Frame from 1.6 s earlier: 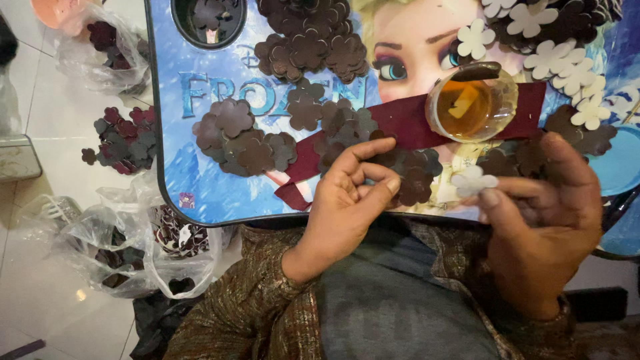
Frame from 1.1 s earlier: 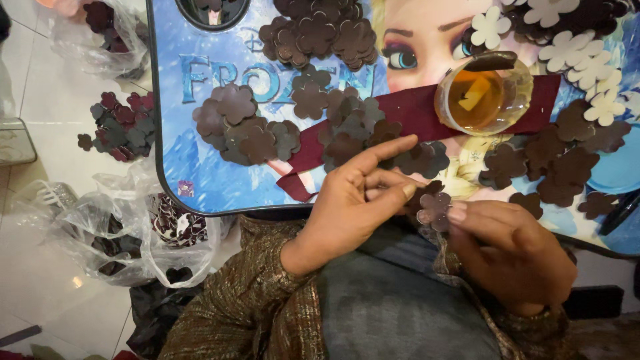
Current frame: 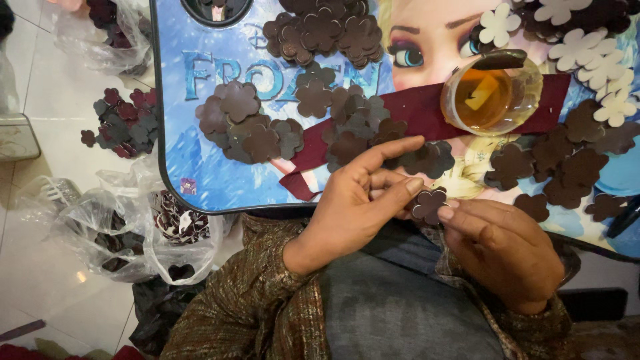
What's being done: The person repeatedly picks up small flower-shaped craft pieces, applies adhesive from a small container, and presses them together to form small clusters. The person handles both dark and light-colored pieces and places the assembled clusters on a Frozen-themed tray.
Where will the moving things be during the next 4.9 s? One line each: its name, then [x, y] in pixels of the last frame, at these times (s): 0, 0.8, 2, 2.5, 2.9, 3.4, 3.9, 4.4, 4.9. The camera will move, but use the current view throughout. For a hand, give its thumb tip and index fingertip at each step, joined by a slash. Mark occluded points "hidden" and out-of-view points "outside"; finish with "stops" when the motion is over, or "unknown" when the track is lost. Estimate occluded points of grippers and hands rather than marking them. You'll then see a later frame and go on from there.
brown flower cutout with white back: [429, 206] [433, 206] [434, 200] [436, 195] [434, 193] [432, 198] [431, 197] [428, 195] [423, 189]
dark brown flower cutout: [428, 204] [432, 204] [433, 197] [435, 193] [433, 191] [432, 195] [430, 194] [427, 192] [422, 187]
left hand: [415, 186]/[420, 141] [417, 200]/[412, 140] [421, 205]/[415, 140] [419, 196]/[412, 135] [417, 199]/[410, 135] [424, 206]/[425, 148] [421, 203]/[419, 147] [421, 201]/[422, 151] [416, 195]/[424, 151]
right hand: [448, 219]/[451, 208] [459, 216]/[510, 146] [451, 206]/[505, 137] [458, 207]/[502, 139] [435, 222]/[496, 142] [442, 213]/[490, 142] [442, 211]/[488, 140] [440, 209]/[487, 139] [429, 215]/[484, 141]

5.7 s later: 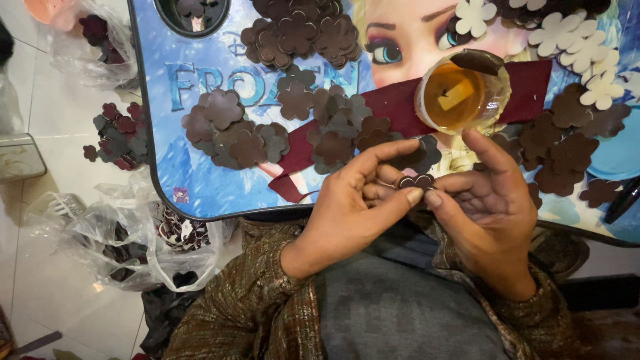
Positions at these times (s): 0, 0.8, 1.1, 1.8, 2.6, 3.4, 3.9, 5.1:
clear plastic glue cup: [463, 92] [463, 92] [463, 92] [463, 92] [461, 102] [454, 106] stops
left hand: [414, 198]/[415, 146] [404, 188]/[405, 140] [365, 156]/[353, 100] [449, 153]/[450, 30] [447, 136]/[439, 25] [443, 143]/[438, 48] stops
right hand: [435, 197]/[471, 131] [440, 201]/[476, 131] [461, 193]/[481, 139] [473, 182]/[476, 135] [519, 165]/[499, 145] [481, 161]/[494, 121] [562, 150]/[563, 120] [520, 143]/[512, 122]

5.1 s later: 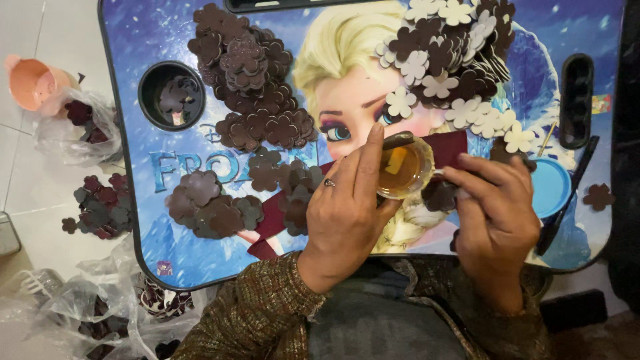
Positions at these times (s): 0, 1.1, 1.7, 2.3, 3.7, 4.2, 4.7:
left hand: [400, 197]/[376, 126] [404, 194]/[379, 125] [398, 196]/[378, 127] [402, 199]/[374, 129] [346, 192]/[343, 170] [345, 195]/[345, 171] [345, 196]/[335, 158]
right hand: [463, 188]/[452, 172] [456, 181]/[443, 167] [509, 198]/[497, 177] [494, 137]/[556, 86] [402, 198]/[418, 162] [394, 202]/[423, 164] [395, 232]/[428, 195]

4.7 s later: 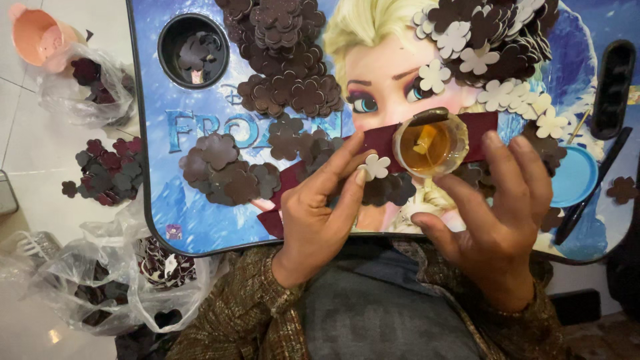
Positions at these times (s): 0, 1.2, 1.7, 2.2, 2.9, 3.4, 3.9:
brown flower cutout with white back: [375, 167] [403, 197] [401, 210] [418, 206] [441, 201] [432, 205] [388, 232]
dark brown flower cutout: hidden hidden hidden hidden hidden [374, 178] [366, 203]
left hand: [363, 174]/[356, 133] [383, 196]/[366, 136] [382, 204]/[369, 142] [322, 168]/[319, 158] [368, 192]/[363, 163] [359, 192]/[358, 180] [350, 205]/[353, 191]
right hand: [410, 214]/[446, 180] [414, 219]/[399, 201] [427, 213]/[430, 204] [456, 209]/[508, 185] [464, 205]/[513, 176] [453, 205]/[499, 182] [403, 225]/[409, 185]

